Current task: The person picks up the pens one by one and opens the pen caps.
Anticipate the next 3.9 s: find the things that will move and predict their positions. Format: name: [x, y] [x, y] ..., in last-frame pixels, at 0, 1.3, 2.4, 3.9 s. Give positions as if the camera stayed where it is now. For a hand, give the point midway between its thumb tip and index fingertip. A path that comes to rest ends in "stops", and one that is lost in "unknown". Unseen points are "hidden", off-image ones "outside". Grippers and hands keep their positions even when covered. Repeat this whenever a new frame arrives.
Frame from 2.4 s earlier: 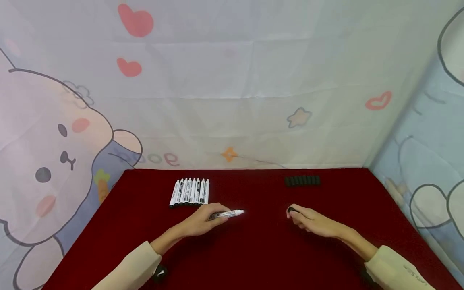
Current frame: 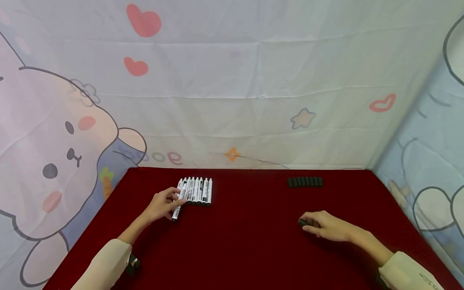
white marker pen: [179, 203] [172, 189] stops
black pen cap: [305, 222] [305, 223] [313, 218] [333, 191]
left hand: [186, 193] [177, 182] [181, 180] [226, 213]
right hand: [294, 221] [295, 221] [302, 217] [321, 191]

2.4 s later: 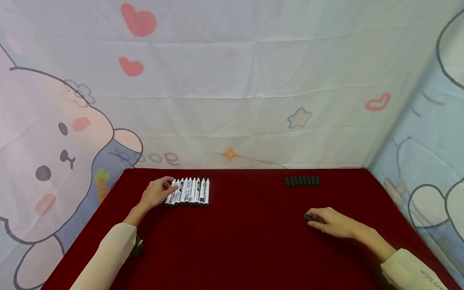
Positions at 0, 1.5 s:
black pen cap: [310, 217] [330, 190]
left hand: [178, 181] [223, 213]
right hand: [299, 216] [318, 190]

